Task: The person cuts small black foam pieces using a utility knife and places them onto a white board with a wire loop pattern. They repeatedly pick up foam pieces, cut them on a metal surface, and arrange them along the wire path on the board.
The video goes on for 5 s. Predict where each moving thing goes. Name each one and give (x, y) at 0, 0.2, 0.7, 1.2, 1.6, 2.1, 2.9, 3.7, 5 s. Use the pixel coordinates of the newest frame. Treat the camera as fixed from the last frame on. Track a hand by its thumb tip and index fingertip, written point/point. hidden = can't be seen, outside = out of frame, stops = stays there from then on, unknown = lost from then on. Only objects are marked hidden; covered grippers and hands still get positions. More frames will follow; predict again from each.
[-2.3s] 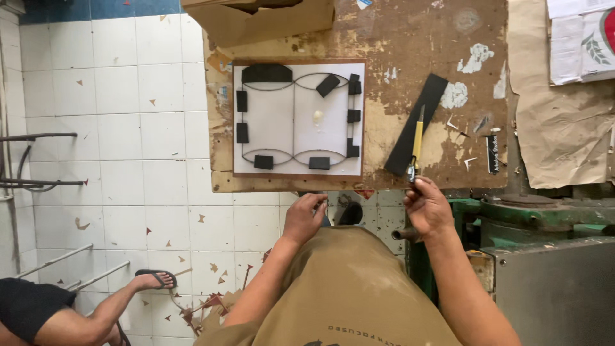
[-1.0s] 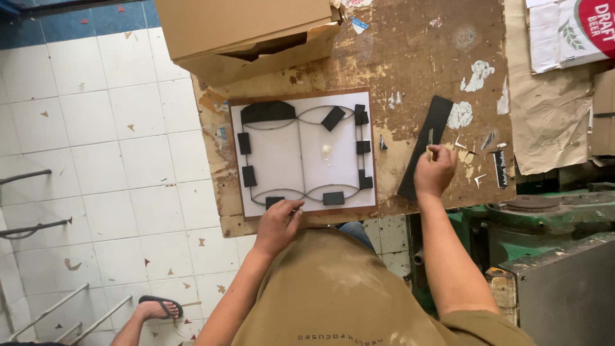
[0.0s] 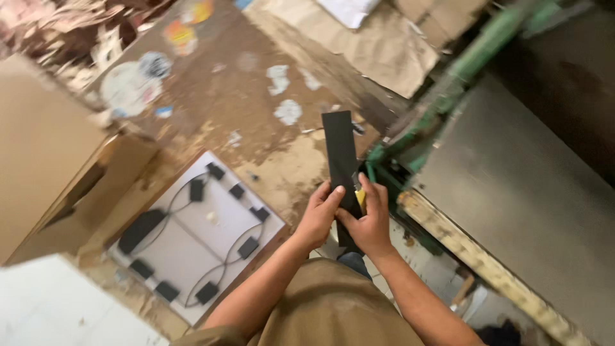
yellow utility knife: (360, 195) (477, 236) (571, 306) (578, 298) (572, 279) (568, 275) (566, 271) (566, 278) (588, 282)
long black foam strip: (342, 173) (432, 205) (479, 237) (467, 234) (470, 235) stops
left hand: (341, 185)/(348, 178) (437, 214)/(440, 201) (514, 248)/(523, 241) (520, 270)/(527, 258) (525, 272)/(538, 258) stops
right hand: (339, 205)/(366, 172) (464, 234)/(469, 215) (562, 317)/(577, 304) (565, 308)/(574, 287) (561, 295)/(569, 274) (558, 292)/(566, 270) (563, 290)/(565, 265) (563, 300)/(563, 272) (580, 301)/(583, 282)

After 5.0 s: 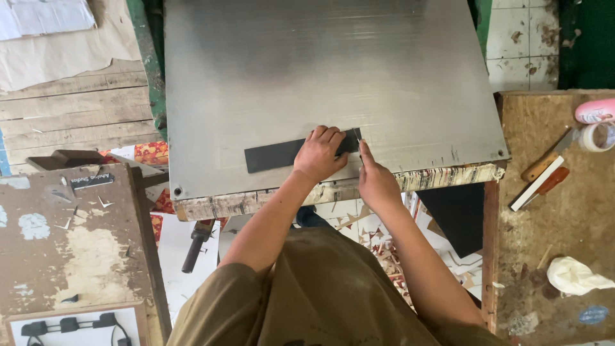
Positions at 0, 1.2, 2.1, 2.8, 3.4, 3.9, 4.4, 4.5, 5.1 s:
yellow utility knife: (361, 147) (355, 149) (375, 170) (362, 133) (347, 151) (344, 153) (343, 148) (343, 148) (348, 166)
left hand: (346, 155)/(344, 133) (346, 154)/(347, 130) (341, 155)/(351, 134) (333, 159)/(333, 136) stops
right hand: (366, 171)/(365, 145) (361, 170)/(355, 138) (367, 189)/(373, 159) (358, 147)/(360, 127) (349, 174)/(346, 141) (347, 175)/(346, 142) (350, 169)/(345, 139) (350, 171)/(345, 141) (351, 187)/(349, 154)

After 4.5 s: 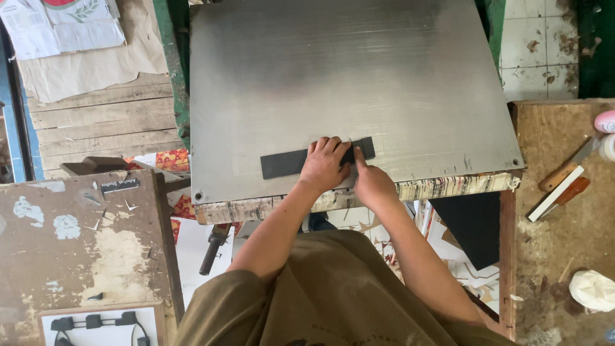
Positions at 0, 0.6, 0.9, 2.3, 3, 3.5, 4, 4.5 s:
yellow utility knife: (357, 158) (361, 175) (361, 184) (357, 164) (381, 191) (353, 148) (242, 169) (140, 215)
long black foam strip: (308, 161) (308, 160) (307, 161) (308, 162) (303, 162) (253, 169) (83, 245) (97, 237)
small black foam piece: hidden hidden hidden hidden (364, 150) (355, 155) (244, 177) (136, 230)
left hand: (348, 166)/(348, 145) (347, 167)/(347, 145) (346, 166)/(347, 144) (347, 167)/(349, 147) (342, 165)/(351, 146) (291, 175)/(290, 145) (112, 225)/(97, 204) (118, 250)/(118, 241)
right hand: (363, 179)/(358, 150) (364, 195)/(362, 164) (367, 203)/(363, 172) (363, 182)/(358, 152) (376, 203)/(379, 173) (346, 168)/(353, 147) (242, 187)/(246, 166) (147, 231)/(147, 214)

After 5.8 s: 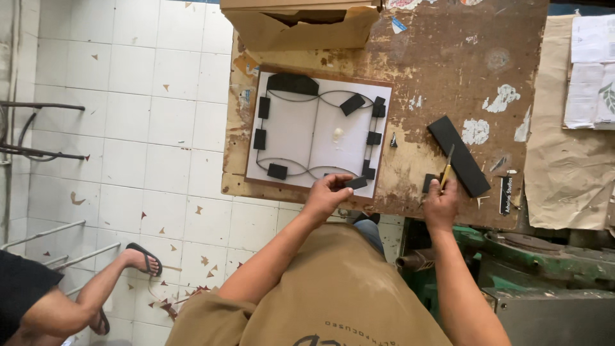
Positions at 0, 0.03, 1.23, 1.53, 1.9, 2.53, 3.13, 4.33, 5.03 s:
yellow utility knife: (446, 175) (441, 175) (390, 212) (379, 211) (401, 218) outside outside outside outside
small black foam piece: (355, 183) (351, 183) (316, 177) (338, 185) (366, 191) (499, 329) outside stops
left hand: (353, 192)/(352, 177) (349, 192)/(347, 177) (313, 184)/(313, 170) (332, 193)/(335, 178) (361, 198)/(366, 185) (489, 330)/(500, 322) outside outside outside
right hand: (431, 181)/(434, 181) (429, 183)/(429, 182) (391, 208)/(383, 202) (381, 210)/(383, 198) (398, 231)/(413, 211) outside outside outside outside

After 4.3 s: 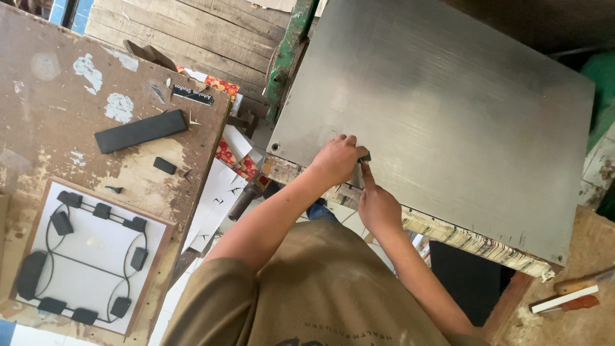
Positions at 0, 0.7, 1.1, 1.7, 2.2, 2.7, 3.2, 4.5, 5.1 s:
yellow utility knife: (362, 173) (363, 181) (367, 187) (366, 177) (364, 175) (381, 161) (329, 144) (169, 144) (362, 164)
small black foam piece: (362, 158) (363, 156) (363, 157) (363, 157) (363, 157) (364, 153) (290, 161) hidden (161, 187)
small black foam piece: (164, 165) (164, 165) (164, 165) (164, 165) (164, 165) (164, 165) (164, 165) (173, 158) (360, 153)
tiny black foam offcut: hidden hidden hidden hidden hidden hidden (326, 158) hidden (171, 183)
left hand: (352, 163)/(362, 156) (350, 162)/(360, 158) (351, 163)/(363, 157) (355, 162)/(356, 150) (354, 163)/(362, 156) (352, 161)/(367, 156) (296, 169)/(293, 150) (165, 174)/(152, 153) (355, 166)/(355, 148)
right hand: (366, 195)/(365, 163) (366, 203)/(364, 170) (371, 212)/(368, 180) (367, 194)/(366, 162) (368, 194)/(365, 163) (376, 184)/(383, 158) (320, 172)/(326, 156) (173, 169)/(181, 156) (359, 186)/(370, 152)

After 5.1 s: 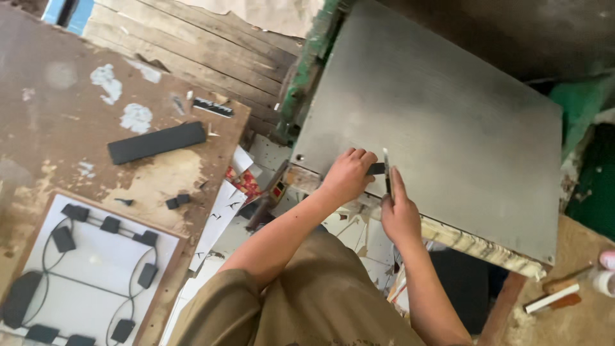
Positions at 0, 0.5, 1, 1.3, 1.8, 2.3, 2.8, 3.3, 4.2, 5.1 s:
yellow utility knife: (387, 178) (400, 192) (398, 195) (398, 194) (399, 194) (399, 195) (398, 201) (414, 204) (331, 179) (193, 162)
small black foam piece: (375, 169) (389, 176) (390, 176) (389, 176) (388, 178) (388, 177) (391, 177) (390, 177) (315, 204) (177, 204)
left hand: (372, 181)/(372, 164) (385, 185)/(383, 178) (385, 184)/(385, 175) (384, 184)/(385, 176) (382, 185)/(384, 178) (382, 184)/(381, 178) (384, 185)/(390, 173) (383, 185)/(391, 175) (319, 211)/(324, 203) (166, 208)/(168, 204)
right hand: (386, 198)/(393, 167) (404, 212)/(401, 185) (400, 216)/(401, 185) (400, 215)/(401, 185) (402, 212)/(401, 183) (401, 217)/(400, 186) (403, 223)/(401, 190) (417, 224)/(416, 193) (333, 198)/(331, 189) (199, 172)/(198, 165)

